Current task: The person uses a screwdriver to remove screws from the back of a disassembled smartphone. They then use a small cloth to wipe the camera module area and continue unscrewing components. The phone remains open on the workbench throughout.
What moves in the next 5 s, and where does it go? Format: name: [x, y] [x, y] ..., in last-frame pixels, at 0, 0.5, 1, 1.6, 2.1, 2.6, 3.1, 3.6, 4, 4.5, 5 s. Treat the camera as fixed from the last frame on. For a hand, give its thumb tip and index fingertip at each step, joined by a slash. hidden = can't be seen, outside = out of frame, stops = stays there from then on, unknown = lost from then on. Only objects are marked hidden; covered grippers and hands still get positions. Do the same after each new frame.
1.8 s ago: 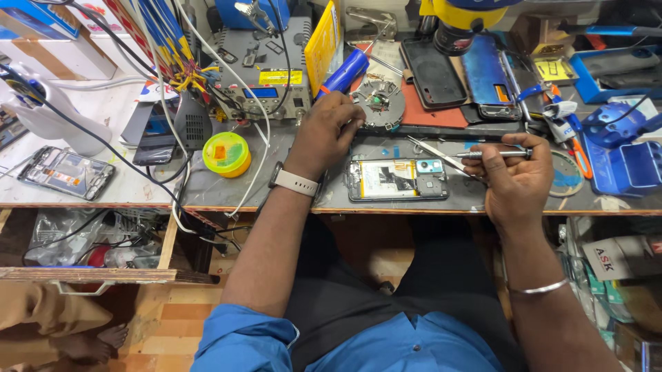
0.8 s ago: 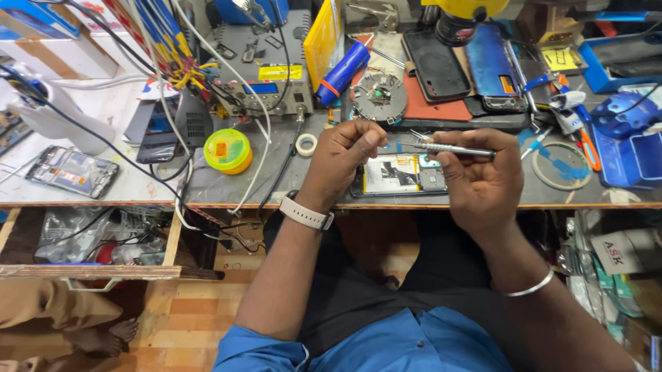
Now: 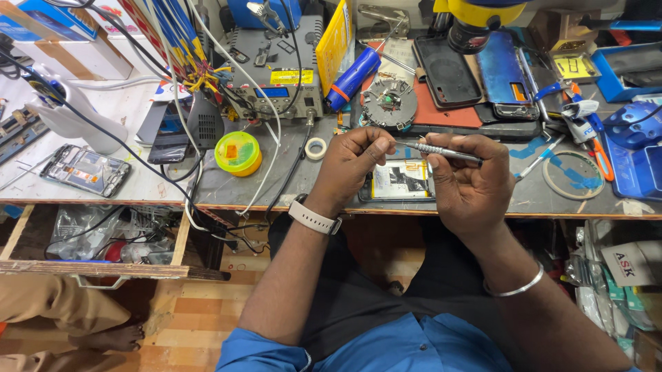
silver precision screwdriver: [439, 151] [432, 159] [462, 158] [489, 157] [485, 154] [471, 149] [465, 138] [480, 111] [494, 135] [467, 128] [453, 144]
opened smartphone with exposed battery: [405, 179] [405, 179] [405, 179] [409, 188] [408, 185] [404, 182] [401, 177] [399, 168] [395, 168] stops
left hand: [386, 140]/[392, 149] [381, 149]/[387, 153] [385, 152]/[391, 145] [410, 202]/[407, 182] [408, 200]/[404, 182] [403, 197]/[400, 178] [399, 191]/[397, 173] [401, 182]/[399, 156] [403, 194]/[396, 130] [398, 190]/[389, 140] [404, 199]/[394, 137]
right hand: [433, 158]/[459, 140] [427, 165]/[452, 147] [452, 163]/[484, 142] [481, 163]/[494, 131] [477, 160]/[486, 129] [454, 161]/[466, 135] [448, 148]/[470, 127] [465, 126]/[486, 70] [480, 145]/[506, 108] [463, 135]/[469, 119] [444, 143]/[470, 126]

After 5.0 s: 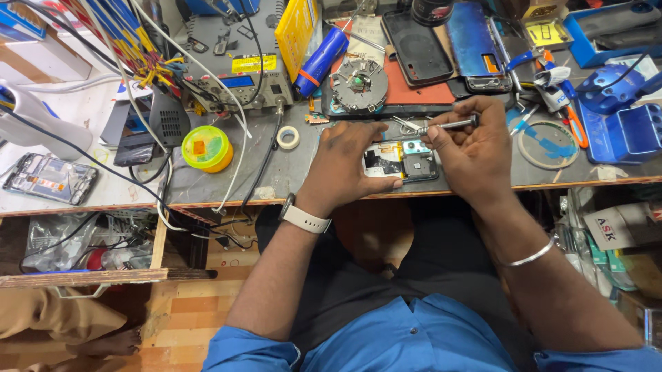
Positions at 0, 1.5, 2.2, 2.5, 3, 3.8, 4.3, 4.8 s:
silver precision screwdriver: [443, 127] [451, 130] [442, 130] [423, 137] [426, 137] [438, 130] [407, 140] [399, 144]
opened smartphone with exposed battery: [389, 162] [395, 160] [393, 163] [393, 163] [393, 163] [399, 172] stops
left hand: [399, 188]/[384, 125] [405, 181]/[386, 128] [376, 139]/[368, 135] [381, 147]/[371, 142] [382, 148]/[374, 144] [378, 196]/[345, 150] [385, 197]/[366, 155] [384, 197]/[365, 154]
right hand: [434, 127]/[458, 108] [447, 128]/[466, 117] [440, 133]/[460, 118] [425, 142]/[441, 124] [427, 140]/[444, 123] [434, 137]/[454, 105] [405, 147]/[410, 111] [387, 157]/[391, 126]

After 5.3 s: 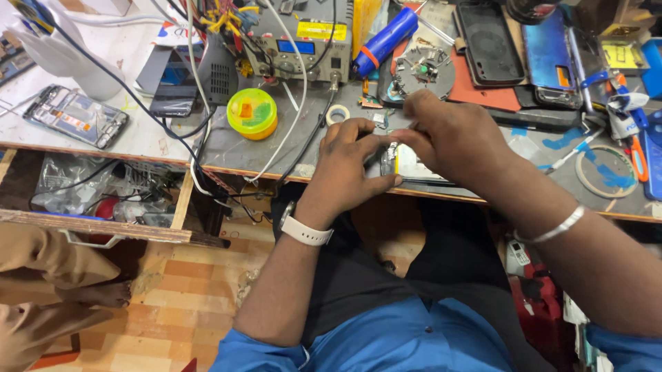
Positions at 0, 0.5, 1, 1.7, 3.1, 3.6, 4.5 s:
silver precision screwdriver: hidden hidden hidden [415, 106] [510, 139] stops
left hand: [395, 183]/[390, 140] [389, 176]/[382, 137] [385, 177]/[380, 138] [384, 176]/[374, 138] [387, 102]/[391, 93] [391, 99]/[391, 94] [384, 77]/[386, 71]
right hand: [395, 138]/[411, 112] [386, 130]/[402, 104] [380, 138]/[396, 101] [408, 119]/[426, 84] [502, 136]/[532, 121] stops

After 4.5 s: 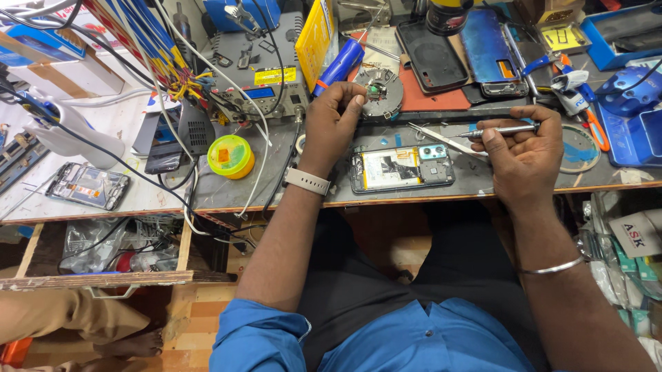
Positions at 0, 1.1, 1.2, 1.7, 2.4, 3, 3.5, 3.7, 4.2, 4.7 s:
silver precision screwdriver: [496, 131] [416, 108] [415, 108] [417, 106] [417, 106] [416, 108] [422, 105] [427, 106] stops
left hand: [361, 99]/[362, 94] [369, 107]/[361, 96] [369, 107]/[361, 96] [367, 106]/[359, 94] [368, 108]/[360, 95] [369, 108]/[360, 96] [367, 103]/[359, 96] [357, 103]/[365, 89] [381, 118]/[381, 111] [382, 121]/[382, 113]
right hand: [489, 130]/[516, 112] [408, 116]/[432, 93] [408, 115]/[431, 90] [410, 113]/[432, 91] [410, 112]/[431, 90] [408, 113]/[431, 91] [414, 112]/[438, 89] [421, 111]/[446, 88] [422, 113]/[444, 90] [419, 115]/[442, 94]

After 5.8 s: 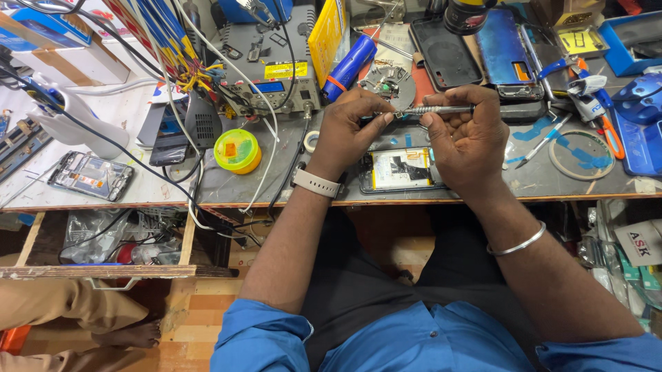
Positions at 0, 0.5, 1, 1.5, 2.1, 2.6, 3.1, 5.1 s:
silver precision screwdriver: [433, 110] [427, 121] [389, 151] [382, 150] [378, 160] [379, 159] [377, 161] hidden
left hand: [389, 120]/[388, 113] [360, 154]/[358, 134] [384, 191]/[373, 172] [385, 191]/[375, 172] [383, 194]/[376, 169] [383, 194]/[375, 169] [382, 194]/[375, 169] [352, 157]/[346, 135]
right hand: [427, 114]/[452, 94] [425, 126]/[452, 89] [408, 153]/[409, 110] [404, 153]/[400, 114] [405, 164]/[398, 124] [405, 165]/[396, 126] [403, 167]/[395, 129] [334, 147]/[330, 112]

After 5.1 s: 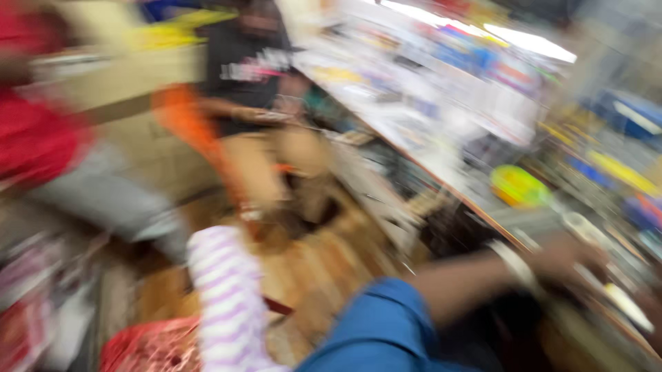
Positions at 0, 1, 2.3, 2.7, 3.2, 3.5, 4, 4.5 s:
left hand: [613, 313]/[628, 293] [645, 356]/[657, 319] outside outside outside outside outside outside
right hand: [614, 288]/[643, 263] outside outside outside outside outside outside outside

